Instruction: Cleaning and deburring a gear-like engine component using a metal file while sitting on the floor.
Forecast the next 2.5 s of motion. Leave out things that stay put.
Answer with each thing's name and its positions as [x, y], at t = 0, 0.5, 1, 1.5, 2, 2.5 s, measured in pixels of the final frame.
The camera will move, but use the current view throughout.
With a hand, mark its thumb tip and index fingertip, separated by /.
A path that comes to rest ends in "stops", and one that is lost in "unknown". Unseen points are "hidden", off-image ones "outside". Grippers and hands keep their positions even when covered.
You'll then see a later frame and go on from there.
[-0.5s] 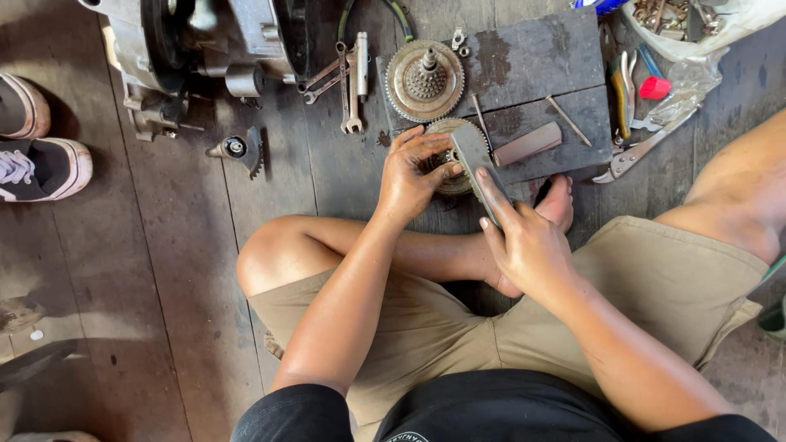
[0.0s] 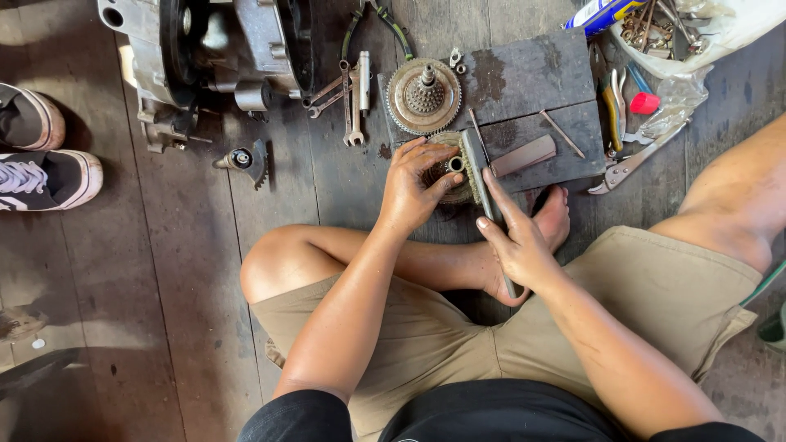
grey-handled wire brush: [488, 206] [482, 214] [477, 203] [477, 198] [477, 194] [479, 205]
right hand: [481, 227]/[485, 173] [479, 226]/[481, 179] [471, 217]/[479, 173] [466, 213]/[478, 166] [468, 214]/[478, 161] [468, 226]/[478, 171]

